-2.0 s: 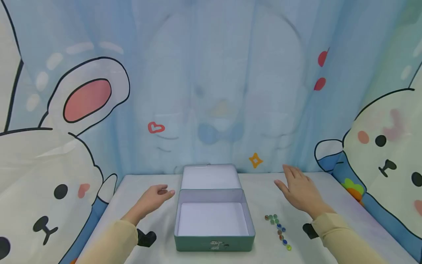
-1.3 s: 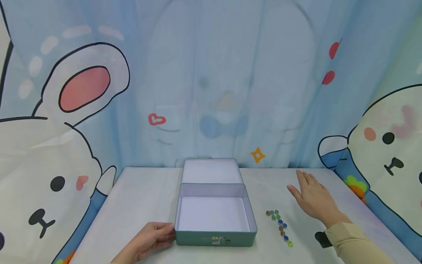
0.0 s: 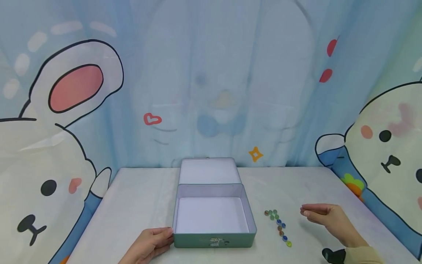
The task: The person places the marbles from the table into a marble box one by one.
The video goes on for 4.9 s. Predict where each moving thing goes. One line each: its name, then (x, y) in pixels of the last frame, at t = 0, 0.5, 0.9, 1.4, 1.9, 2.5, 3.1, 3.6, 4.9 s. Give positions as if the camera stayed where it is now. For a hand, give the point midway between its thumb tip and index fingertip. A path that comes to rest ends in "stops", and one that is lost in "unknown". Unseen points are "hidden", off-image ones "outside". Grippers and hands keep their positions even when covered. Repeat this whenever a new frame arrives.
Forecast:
blue glass marble: (283, 225) (283, 225) (283, 224) (293, 223) (259, 197) (223, 208) (222, 216) stops
gray-green glass marble: (275, 212) (275, 212) (275, 212) (275, 212) (275, 212) (275, 212) (275, 212) (275, 212) (278, 204)
right hand: (310, 207) (294, 219) (292, 221) (301, 218) (269, 195) (235, 203) (231, 204) (279, 182) (286, 200)

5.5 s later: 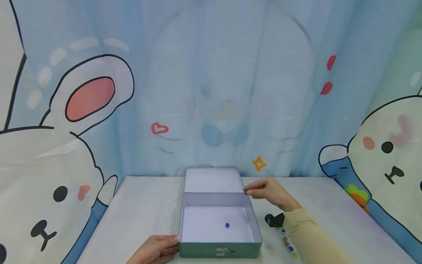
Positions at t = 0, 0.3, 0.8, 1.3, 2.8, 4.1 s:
gray-green glass marble: (246, 192) (230, 206) (230, 218) (238, 220) stops
green glass marble: hidden hidden hidden hidden (281, 225) (237, 199)
right hand: (257, 189) (241, 203) (245, 215) (241, 205) (290, 222) (249, 196)

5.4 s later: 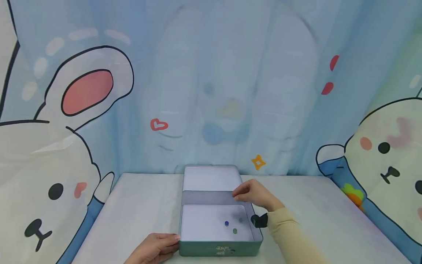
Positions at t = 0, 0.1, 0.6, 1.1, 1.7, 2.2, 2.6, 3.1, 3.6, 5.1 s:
green glass marble: (274, 221) (274, 221) (274, 221) (273, 220) (277, 217) (295, 215) (262, 195) (234, 212) (232, 217) hidden
right hand: (246, 196) (254, 190) (288, 206) (283, 216) (288, 213) (304, 211) (273, 193) (244, 209) (245, 213) (293, 223)

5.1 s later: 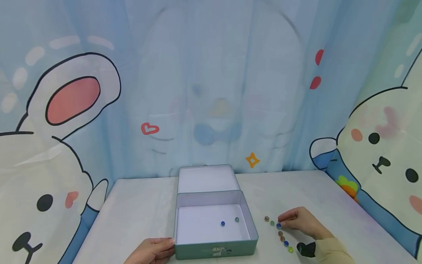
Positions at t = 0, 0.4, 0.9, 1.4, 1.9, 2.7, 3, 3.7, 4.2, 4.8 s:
blue glass marble: (279, 225) (278, 225) (289, 222) (253, 200) (226, 212) (227, 219) (248, 238) stops
right hand: (289, 219) (287, 221) (297, 216) (264, 197) (237, 208) (237, 210) (232, 204) (281, 207) (280, 217) (283, 216)

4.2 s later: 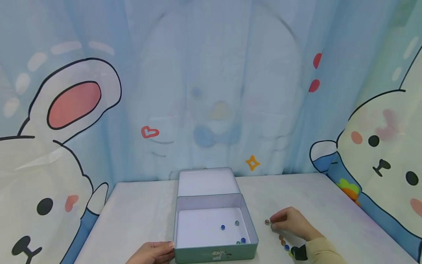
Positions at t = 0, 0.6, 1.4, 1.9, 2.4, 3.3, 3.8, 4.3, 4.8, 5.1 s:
green glass marble: (272, 226) (274, 223) (239, 196) (207, 210) (208, 222) (230, 232) stops
right hand: (280, 220) (284, 219) (250, 193) (220, 206) (221, 218) (239, 190) (281, 191) (278, 209) (275, 218) (275, 218)

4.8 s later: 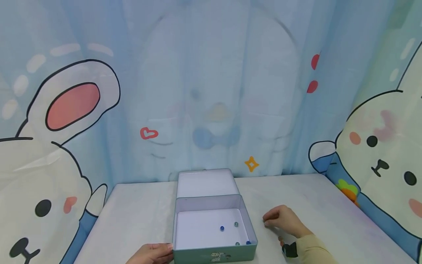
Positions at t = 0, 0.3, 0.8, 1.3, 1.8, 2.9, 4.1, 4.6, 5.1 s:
brown glass marble: (266, 223) (265, 222) (280, 217) (244, 204) (214, 225) (208, 248) stops
brown glass marble: (280, 238) (280, 238) (280, 238) (280, 238) (280, 238) (280, 238) (280, 238) (287, 227) (237, 198)
right hand: (274, 219) (275, 219) (288, 212) (255, 199) (228, 219) (276, 200) (290, 234) (295, 222) (247, 193)

